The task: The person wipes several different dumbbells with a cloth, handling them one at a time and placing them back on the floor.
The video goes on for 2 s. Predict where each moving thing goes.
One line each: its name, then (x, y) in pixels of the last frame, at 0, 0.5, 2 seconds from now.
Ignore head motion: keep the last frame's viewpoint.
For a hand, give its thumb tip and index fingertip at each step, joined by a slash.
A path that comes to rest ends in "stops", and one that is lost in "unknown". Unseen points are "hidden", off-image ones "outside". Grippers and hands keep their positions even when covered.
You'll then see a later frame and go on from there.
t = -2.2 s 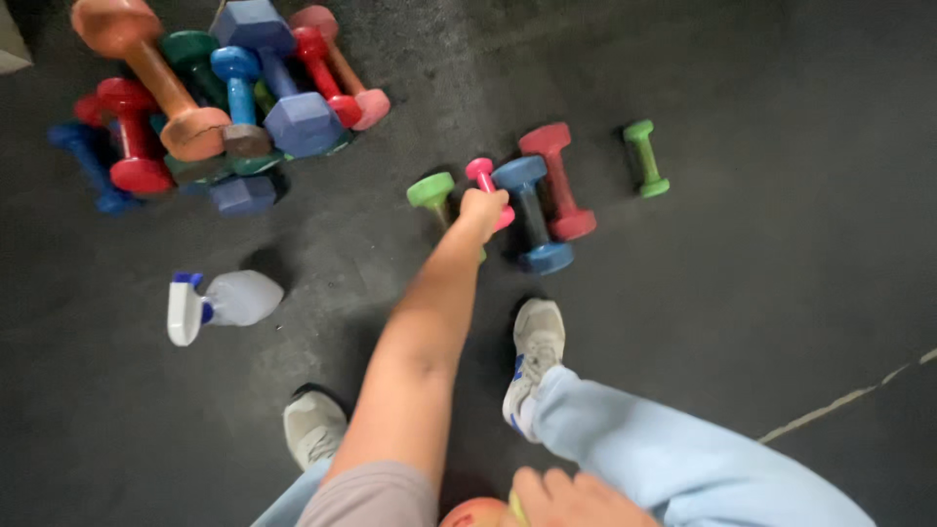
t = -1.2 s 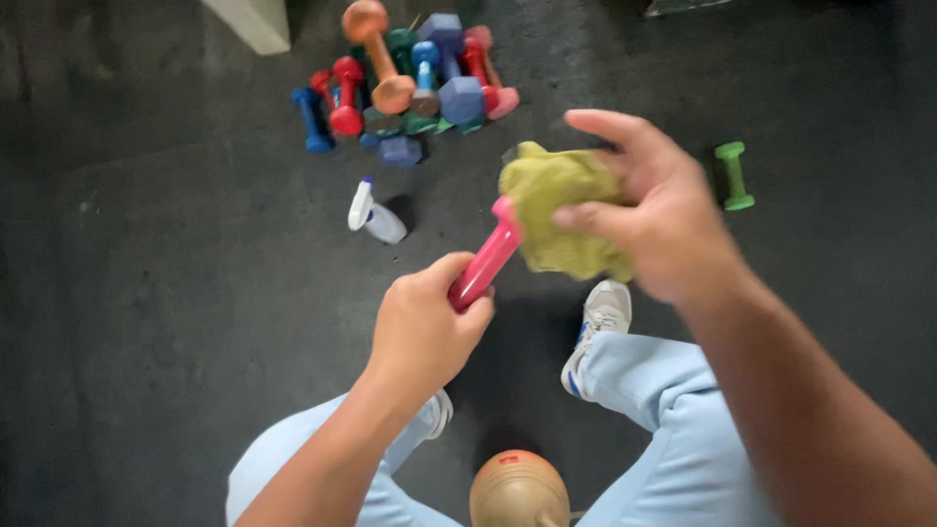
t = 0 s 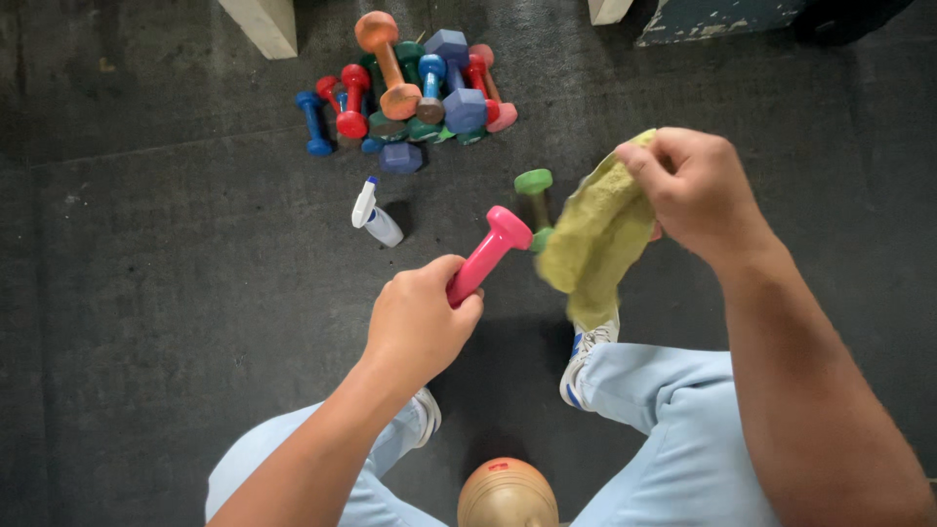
small bright pink dumbbell: (477, 265) (490, 271) (512, 277)
yellow-green cloth: (597, 231) (612, 198) (543, 198)
left hand: (472, 305)/(469, 293) (477, 308)/(475, 309) (505, 315)/(498, 284)
right hand: (628, 155)/(650, 195) (656, 161)/(700, 201) (581, 203)/(577, 230)

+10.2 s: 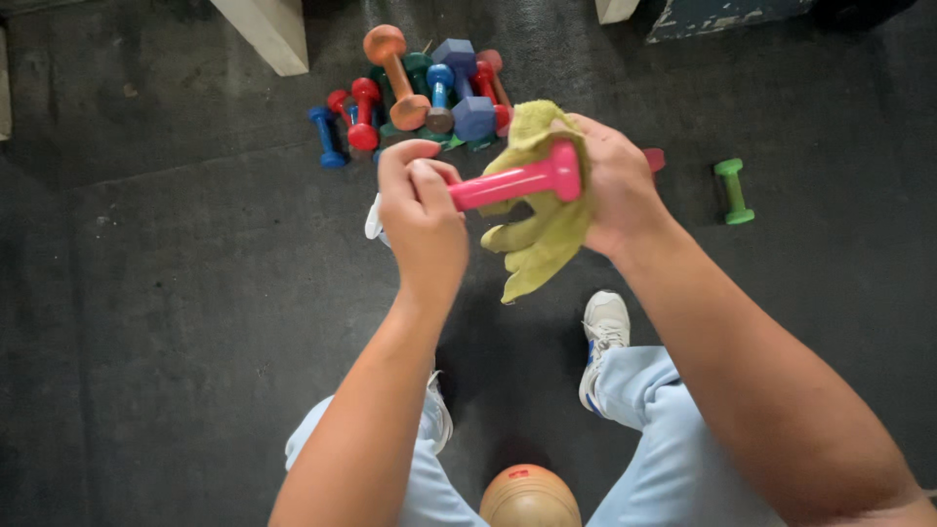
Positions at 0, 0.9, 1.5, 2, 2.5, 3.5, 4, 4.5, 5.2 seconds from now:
small bright pink dumbbell: (498, 187) (505, 223) (507, 220) (435, 190) (424, 199) (499, 241) (444, 253) (467, 340) (446, 276)
yellow-green cloth: (542, 212) (523, 197) (539, 239) (554, 176) (546, 226) (526, 300) (491, 288) (518, 426) (508, 299)
left hand: (420, 178)/(438, 162) (525, 251)/(519, 239) (514, 252)/(504, 229) (502, 213)/(472, 228) (481, 215)/(473, 229) (532, 253)/(511, 232) (454, 233)/(450, 250) (459, 283)/(480, 298) (406, 236)/(427, 264)
right hand: (560, 128)/(550, 146) (556, 138)/(544, 158) (566, 127)/(539, 151) (618, 103)/(563, 137) (561, 162)/(530, 170) (496, 301)/(486, 272) (486, 336)/(500, 308) (506, 428)/(466, 402) (481, 330)/(494, 280)

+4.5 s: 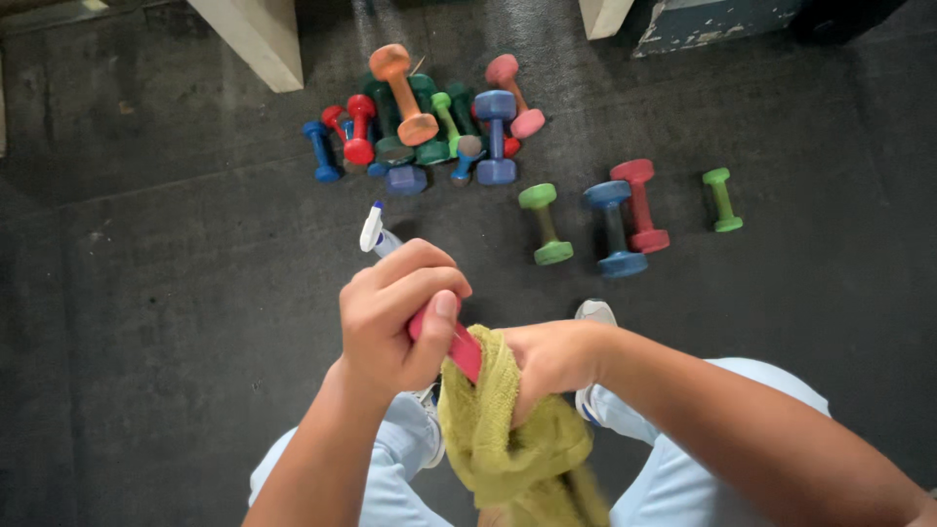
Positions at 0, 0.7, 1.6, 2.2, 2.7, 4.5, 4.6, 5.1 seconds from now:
small bright pink dumbbell: (461, 347) (440, 284) (458, 285) (480, 268) (475, 272) (484, 300) (487, 296) (480, 283)
yellow-green cloth: (512, 432) (501, 306) (511, 265) (536, 263) (541, 275) (569, 244) (562, 248) (540, 271)
left hand: (451, 291)/(473, 306) (401, 245)/(421, 273) (416, 253)/(436, 292) (427, 266)/(451, 281) (396, 264)/(432, 284) (444, 287)/(472, 318) (437, 287)/(467, 305) (422, 273)/(451, 304)
right hand: (500, 434)/(461, 409) (475, 337)/(487, 288) (500, 288)/(507, 253) (536, 236)/(537, 233) (559, 219)/(556, 234) (552, 269)/(560, 256) (548, 251)/(554, 250) (559, 217)/(543, 251)

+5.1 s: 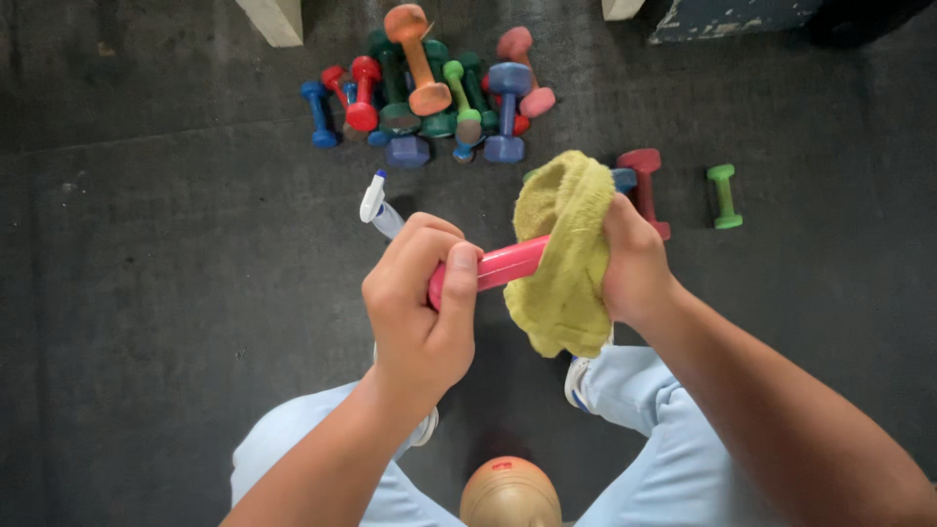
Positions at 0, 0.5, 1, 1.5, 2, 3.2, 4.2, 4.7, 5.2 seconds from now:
small bright pink dumbbell: (508, 263) (518, 268) (502, 274) (491, 270) (473, 257) (465, 229) (543, 229) (520, 269) (525, 261)
yellow-green cloth: (565, 256) (596, 227) (551, 273) (563, 279) (535, 249) (590, 197) (602, 214) (642, 222) (581, 259)
left hand: (459, 246)/(483, 282) (454, 245)/(475, 268) (459, 264)/(481, 292) (441, 248)/(463, 285) (441, 219)/(456, 257) (499, 249)/(489, 269) (536, 290)/(501, 223) (482, 251)/(490, 311) (510, 288)/(485, 265)
right hand: (589, 202)/(570, 236) (576, 258)/(601, 229) (558, 227)/(556, 232) (572, 252)/(566, 245) (524, 245)/(529, 231) (550, 219)/(562, 206) (612, 184)/(620, 188) (564, 260)/(597, 252) (578, 214)/(576, 216)

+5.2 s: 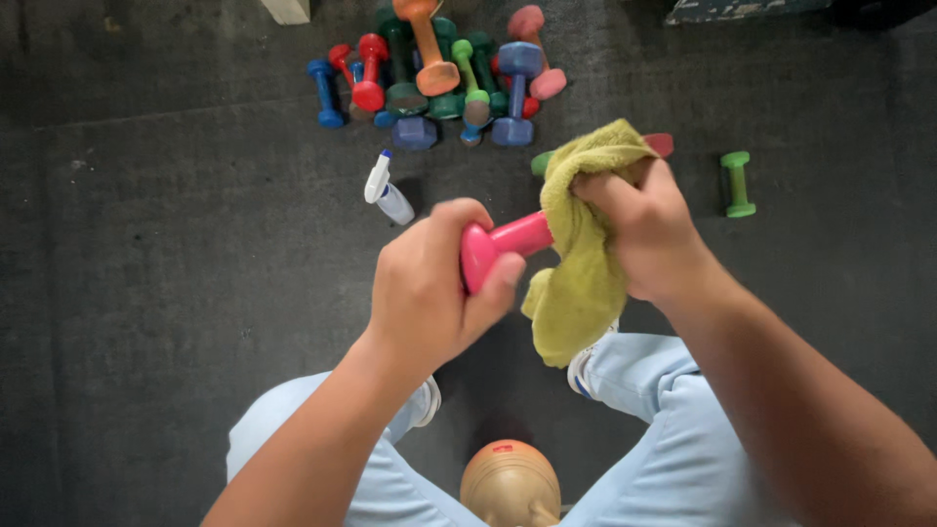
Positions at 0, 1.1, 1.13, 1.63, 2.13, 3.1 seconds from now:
small bright pink dumbbell: (524, 236) (517, 242) (517, 243) (537, 250) (511, 246) (529, 251)
yellow-green cloth: (583, 234) (617, 217) (620, 216) (581, 242) (617, 209) (648, 223)
left hand: (507, 263)/(482, 239) (458, 207)/(482, 252) (458, 211)/(483, 254) (542, 314)/(514, 272) (470, 223)/(488, 258) (505, 239)/(501, 275)
right hand: (580, 188)/(578, 189) (613, 223)/(573, 210) (634, 198)/(577, 207) (609, 164)/(576, 185) (573, 204)/(587, 199) (629, 206)/(629, 213)

